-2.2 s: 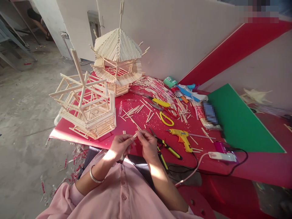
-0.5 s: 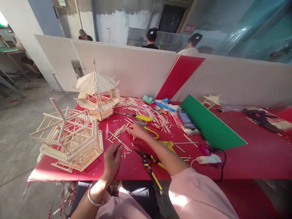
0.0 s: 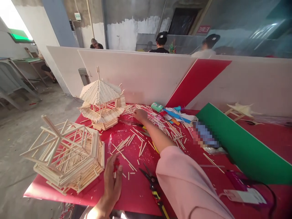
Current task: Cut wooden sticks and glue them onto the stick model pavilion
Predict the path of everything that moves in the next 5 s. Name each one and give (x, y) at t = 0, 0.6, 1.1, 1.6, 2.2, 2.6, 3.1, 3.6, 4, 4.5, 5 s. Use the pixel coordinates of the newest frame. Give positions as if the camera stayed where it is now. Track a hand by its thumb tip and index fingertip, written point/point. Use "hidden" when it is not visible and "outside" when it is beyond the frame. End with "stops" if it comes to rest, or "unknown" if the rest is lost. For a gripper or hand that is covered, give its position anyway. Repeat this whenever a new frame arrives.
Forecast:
clear and red plastic chopstick wrapper: hidden hidden hidden hidden (139, 197) outside outside outside outside outside outside
wooden chopstick: hidden hidden hidden hidden (148, 168) (140, 180) (141, 217) (157, 190) (129, 212) (111, 200) (110, 176)
wooden chopstick: hidden hidden hidden hidden (150, 170) (142, 183) (140, 215) (157, 189) (129, 213) (132, 143) (133, 146)
short cut stick piece: (132, 173) (132, 173) (132, 173) (132, 173) (132, 173) (132, 173) (132, 173) (132, 173) (132, 173) (132, 173) (123, 174)
left hand: (119, 167)/(118, 155) (119, 167)/(120, 158) (118, 165)/(121, 157) (119, 165)/(122, 158) (133, 191)/(136, 198) (121, 202)/(124, 211) (117, 210)/outside outside (121, 187)/(127, 178) (110, 193)/(120, 187) (109, 185)/(111, 172)
right hand: (134, 116)/(135, 114) (140, 115)/(142, 112) (143, 117)/(144, 114) (148, 108)/(147, 108) (142, 167)/(136, 166) (152, 183)/(140, 176) (147, 210)/(138, 209) (159, 193)/(152, 188) (132, 204)/(119, 200) (135, 150)/(127, 148) (125, 176)/(124, 174)

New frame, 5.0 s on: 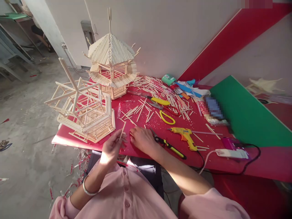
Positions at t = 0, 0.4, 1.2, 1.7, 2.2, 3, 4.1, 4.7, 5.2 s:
black and yellow cutters: (162, 142) (162, 142) (162, 142) (162, 142) (162, 142) (162, 142) (162, 142) (147, 150) (143, 149)
wooden chopstick: (122, 133) (126, 132) (131, 134) (131, 134) (130, 134) (129, 134) (125, 135) (129, 136) (127, 140)
short cut stick piece: (131, 134) (132, 126) (134, 130) (133, 131) (132, 131) (131, 130) hidden hidden hidden
left hand: (122, 138)/(122, 130) (124, 136)/(128, 136) (132, 134)/(134, 136) (132, 135)/(134, 135) (131, 135)/(134, 135) (129, 134)/(131, 135) (126, 135)/(128, 136) (129, 138)/(131, 142) (129, 141)/(131, 149)
right hand: (133, 134)/(132, 134) (131, 128)/(130, 125) (134, 130)/(131, 128) (134, 131)/(130, 130) (132, 131)/(130, 132) (135, 129)/(131, 129) (168, 159)/(170, 140) (156, 163)/(150, 140) (151, 161)/(145, 138)

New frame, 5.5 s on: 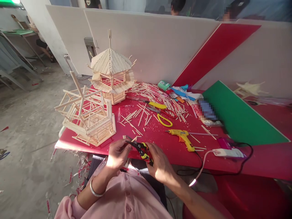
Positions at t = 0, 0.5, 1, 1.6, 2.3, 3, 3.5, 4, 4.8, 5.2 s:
black and yellow cutters: (144, 152) (146, 154) (153, 151) (158, 146) stops
left hand: (131, 143)/(132, 149) (134, 144)/(132, 152) (131, 140)/(132, 145) (130, 138)/(131, 137) (127, 134)/(127, 129) (116, 142)/(120, 143) (115, 142)/(119, 143) (124, 142)/(124, 139) (124, 139)/(124, 139) (122, 138)/(124, 139)
right hand: (148, 159)/(144, 142) (152, 162)/(145, 144) (158, 159)/(154, 143) (155, 151)/(162, 139) (141, 131)/(141, 136) unknown

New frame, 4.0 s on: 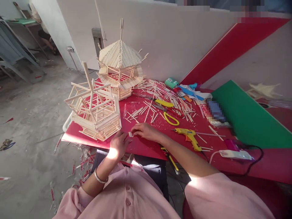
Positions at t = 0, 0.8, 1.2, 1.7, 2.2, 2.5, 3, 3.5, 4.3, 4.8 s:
black and yellow cutters: (166, 153) (166, 153) (166, 153) (166, 153) (166, 153) (166, 153) (166, 153) (166, 153) (173, 145) (161, 133)
thin wooden stick: (134, 119) (134, 119) (134, 119) (134, 119) (134, 119) (134, 119) (139, 116) (128, 135) stops
left hand: (129, 138)/(129, 136) (130, 136)/(129, 135) (128, 135)/(129, 136) (128, 136)/(129, 136) (128, 135)/(130, 135) (127, 135)/(129, 136) (126, 135)/(129, 136) (126, 142)/(129, 142) (123, 141)/(124, 136) (124, 140)/(124, 141)
right hand: (134, 133)/(130, 133) (136, 140)/(132, 136) (135, 138)/(133, 131) (135, 138)/(133, 131) (136, 138)/(134, 137) (136, 136)/(134, 134) (144, 122)/(142, 121) (147, 149)/(143, 147) (167, 151)/(172, 131) (154, 143)/(159, 126)

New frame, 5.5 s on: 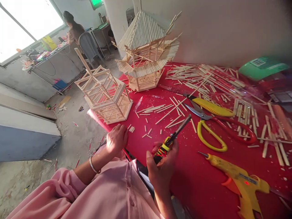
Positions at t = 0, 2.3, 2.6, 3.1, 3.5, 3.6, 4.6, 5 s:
black and yellow cutters: (165, 147) hidden (145, 156) (141, 153) (140, 156) (140, 156) (145, 160) (138, 167)
thin wooden stick: (128, 128) (133, 128) (131, 132) (127, 132) (124, 131) (125, 132) (126, 134) (124, 137)
left hand: (127, 130)/(126, 132) (131, 128)/(130, 131) (133, 134)/(134, 135) (129, 133)/(131, 137) (129, 136)/(131, 141) (130, 136)/(131, 142) (129, 136)/(131, 143) (127, 138)/(128, 146)

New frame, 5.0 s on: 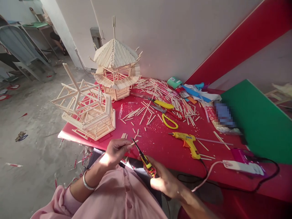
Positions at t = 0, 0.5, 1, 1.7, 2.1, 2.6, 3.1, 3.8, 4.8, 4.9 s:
black and yellow cutters: (147, 164) (142, 163) (159, 149) (157, 142) stops
short cut stick piece: hidden (117, 143) (119, 135) (121, 136) stops
left hand: (133, 144)/(133, 151) (128, 143)/(126, 147) (118, 137)/(116, 144) (120, 137)/(119, 139) (120, 137)/(119, 139) (120, 137)/(120, 139) (120, 138)/(120, 138) stops
right hand: (152, 183)/(138, 162) (147, 179)/(135, 164) (158, 155)/(165, 142) (140, 143)/(132, 129) (130, 140)/(124, 122) (128, 141)/(123, 122) (128, 141)/(122, 123) (128, 142)/(122, 123) (134, 131)/(133, 129) (133, 131)/(132, 131)

